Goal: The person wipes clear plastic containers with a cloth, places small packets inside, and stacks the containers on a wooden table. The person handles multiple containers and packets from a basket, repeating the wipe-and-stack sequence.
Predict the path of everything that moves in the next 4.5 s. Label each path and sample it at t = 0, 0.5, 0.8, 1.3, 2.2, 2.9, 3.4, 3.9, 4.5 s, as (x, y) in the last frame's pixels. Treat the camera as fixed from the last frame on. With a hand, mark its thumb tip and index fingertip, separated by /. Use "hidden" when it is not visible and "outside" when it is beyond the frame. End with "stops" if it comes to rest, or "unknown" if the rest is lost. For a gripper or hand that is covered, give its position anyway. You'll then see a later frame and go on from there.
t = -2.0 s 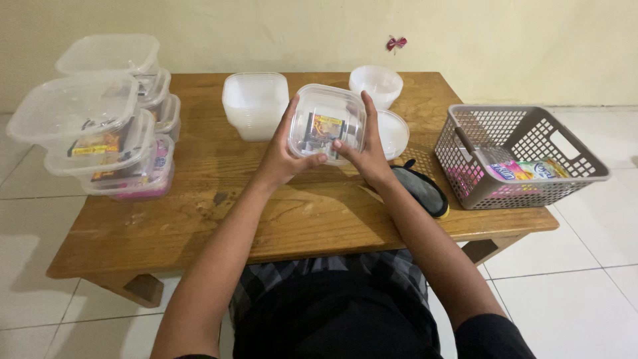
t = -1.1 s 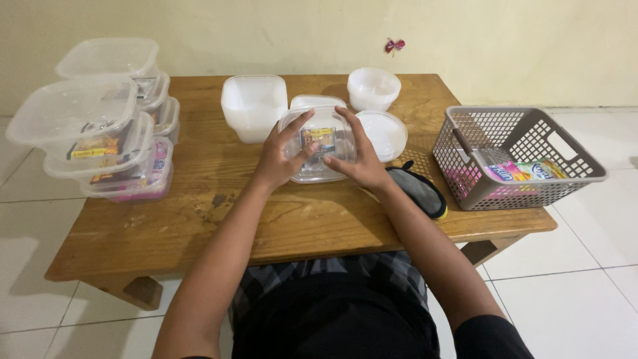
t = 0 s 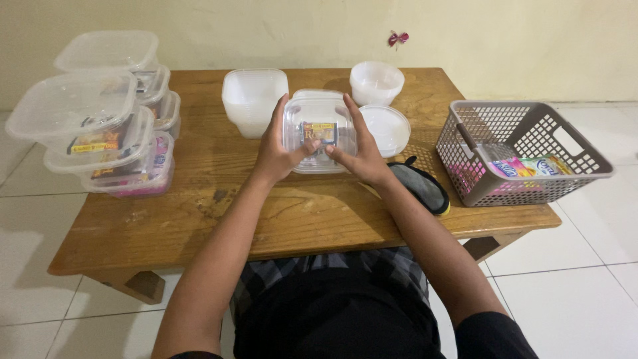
lidded clear container with dark packet: (319, 135) (320, 128) (299, 121) (134, 72) outside (16, 79) outside stops
left hand: (319, 145)/(286, 98) (323, 165)/(286, 92) (309, 173)/(271, 87) (171, 125)/(78, 33) outside (34, 103)/outside (84, 125)/(14, 98) (234, 124)/(216, 95) (239, 120)/(227, 102)
right hand: (324, 150)/(347, 96) (331, 143)/(351, 93) (322, 139)/(342, 79) (213, 126)/(219, 36) (57, 97)/(82, 32) (63, 115)/(99, 28) (139, 123)/(149, 72) (268, 116)/(268, 94) (275, 110)/(272, 105)

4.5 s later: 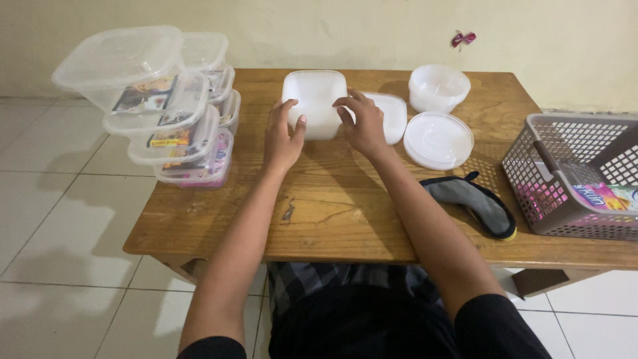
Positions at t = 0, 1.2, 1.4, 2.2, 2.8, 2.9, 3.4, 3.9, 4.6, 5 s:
clear square plastic container: (315, 98) (314, 69) (311, 66) (321, 100) (331, 112) (333, 114) (357, 128) (356, 130) (357, 143) (354, 140)
gray cloth with black trim: (477, 201) (477, 201) (477, 201) (477, 201) (444, 187) (443, 163) (350, 119) (341, 149) (350, 132) (346, 160)
left hand: (303, 119)/(294, 100) (299, 108)/(287, 81) (281, 105)/(261, 77) (299, 108)/(280, 88) (304, 116)/(290, 94) (307, 116)/(295, 94) (329, 135)/(325, 96) (327, 126)/(324, 95) (335, 133)/(338, 106) (334, 131)/(336, 103)
right hand: (338, 110)/(336, 105) (341, 107)/(339, 98) (344, 109)/(343, 101) (410, 180)/(401, 151) (436, 193)/(425, 165) (436, 168)/(434, 143) (349, 129)/(352, 102) (343, 168)/(329, 143) (361, 148)/(341, 140) (356, 172)/(340, 165)

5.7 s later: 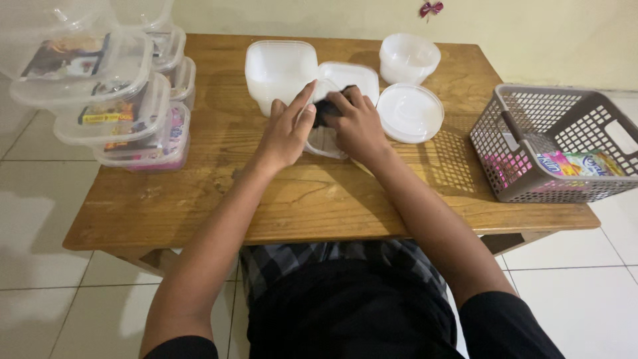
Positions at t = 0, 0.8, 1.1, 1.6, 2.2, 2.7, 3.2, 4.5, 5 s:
clear square plastic container: (324, 120) (333, 129) (333, 123) (333, 116) (335, 117) (337, 117) (331, 117) (335, 134) (338, 140)
gray cloth with black trim: (329, 110) (342, 149) (338, 115) (325, 134) (330, 109) (329, 137) (345, 124) (392, 153) (408, 159)
left hand: (311, 109)/(313, 82) (321, 117)/(321, 87) (316, 114)/(313, 83) (307, 113)/(300, 84) (312, 116)/(308, 87) (309, 115)/(302, 86) (301, 113)/(296, 91) (302, 117)/(295, 120) (365, 98)/(345, 114)
right hand: (337, 123)/(321, 116) (334, 137)/(320, 133) (343, 115)/(332, 100) (335, 138)/(315, 128) (341, 124)/(328, 108) (343, 144)/(328, 134) (353, 129)/(340, 114) (387, 170)/(387, 145) (488, 118)/(490, 112)

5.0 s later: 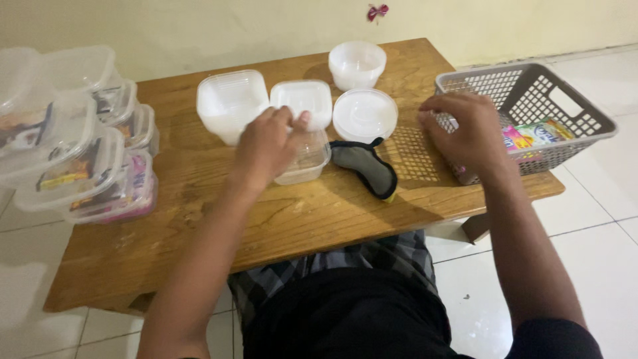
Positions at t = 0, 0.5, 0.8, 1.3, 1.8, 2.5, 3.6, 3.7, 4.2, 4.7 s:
green Royale packet: (544, 132) (544, 132) (544, 132) (541, 133) (536, 128) (511, 90) (299, 104) (292, 111) (285, 131) (285, 154)
left hand: (306, 118)/(293, 135) (454, 135)/(448, 107) (506, 129)/(496, 122) (536, 126)/(522, 130) (516, 125)/(507, 126) (505, 90)/(499, 83) (286, 113)/(281, 105) (279, 120)/(271, 111) (271, 138)/(262, 110) (268, 146)/(268, 140)
right hand: (422, 117)/(423, 111) (506, 115)/(506, 107) (551, 122)/(547, 109) (548, 149)/(531, 124) (545, 142)/(536, 121) (525, 74)/(524, 54) (310, 88)/(311, 72) (305, 92)/(305, 79) (298, 119)/(297, 107) (292, 142)/(286, 130)

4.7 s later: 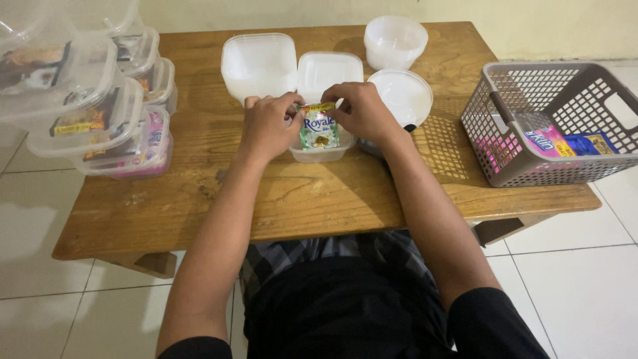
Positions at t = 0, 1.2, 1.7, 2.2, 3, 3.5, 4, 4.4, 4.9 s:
gray cloth with black trim: (373, 149) (373, 149) (373, 149) (373, 149) (373, 149) (373, 149) (373, 149) (373, 149) (388, 154)
green Royale packet: (319, 126) (319, 141) stops
clear square plastic lid: (330, 76) (330, 76) (330, 76) (330, 76) (332, 78) (340, 59) (329, 50) (315, 56) (311, 53)
left hand: (302, 115)/(303, 108) (261, 89)/(260, 68) (268, 88)/(265, 72) (278, 94)/(277, 77) (280, 95)/(279, 79) (282, 91)/(281, 77) (297, 65)/(266, 33) (299, 88)/(280, 48) (296, 81)/(283, 49)
right hand: (329, 114)/(324, 100) (330, 118)/(326, 110) (351, 87)/(350, 79) (357, 99)/(351, 88) (354, 94)/(349, 87) (361, 64)/(358, 58) (369, 84)/(362, 81) (386, 110)/(384, 96) (388, 184)/(384, 138)

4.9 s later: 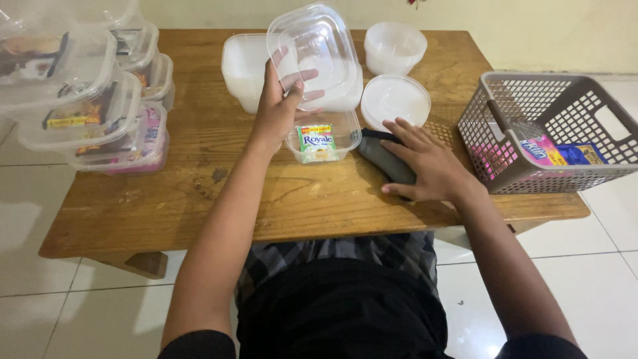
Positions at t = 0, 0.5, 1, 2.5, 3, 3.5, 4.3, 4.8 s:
gray cloth with black trim: (387, 158) (397, 139) (339, 50) (336, 72) (324, 84) (346, 70) (328, 64) (343, 57)
clear square plastic lid: (312, 56) (319, 63) (329, 70) (338, 67) (319, 55) (320, 56) (325, 64) (331, 68)
left hand: (298, 83)/(285, 51) (299, 82)/(290, 52) (311, 84)/(311, 49) (303, 96)/(307, 51) (281, 69)/(282, 39) (274, 69)/(278, 36) (290, 78)/(290, 43) (302, 85)/(299, 51)
right hand: (387, 187)/(384, 141) (419, 150)/(395, 124) (344, 89)/(329, 45) (340, 103)/(317, 65) (336, 101)/(308, 85) (347, 94)/(317, 73) (343, 112)/(320, 64) (349, 102)/(333, 55)

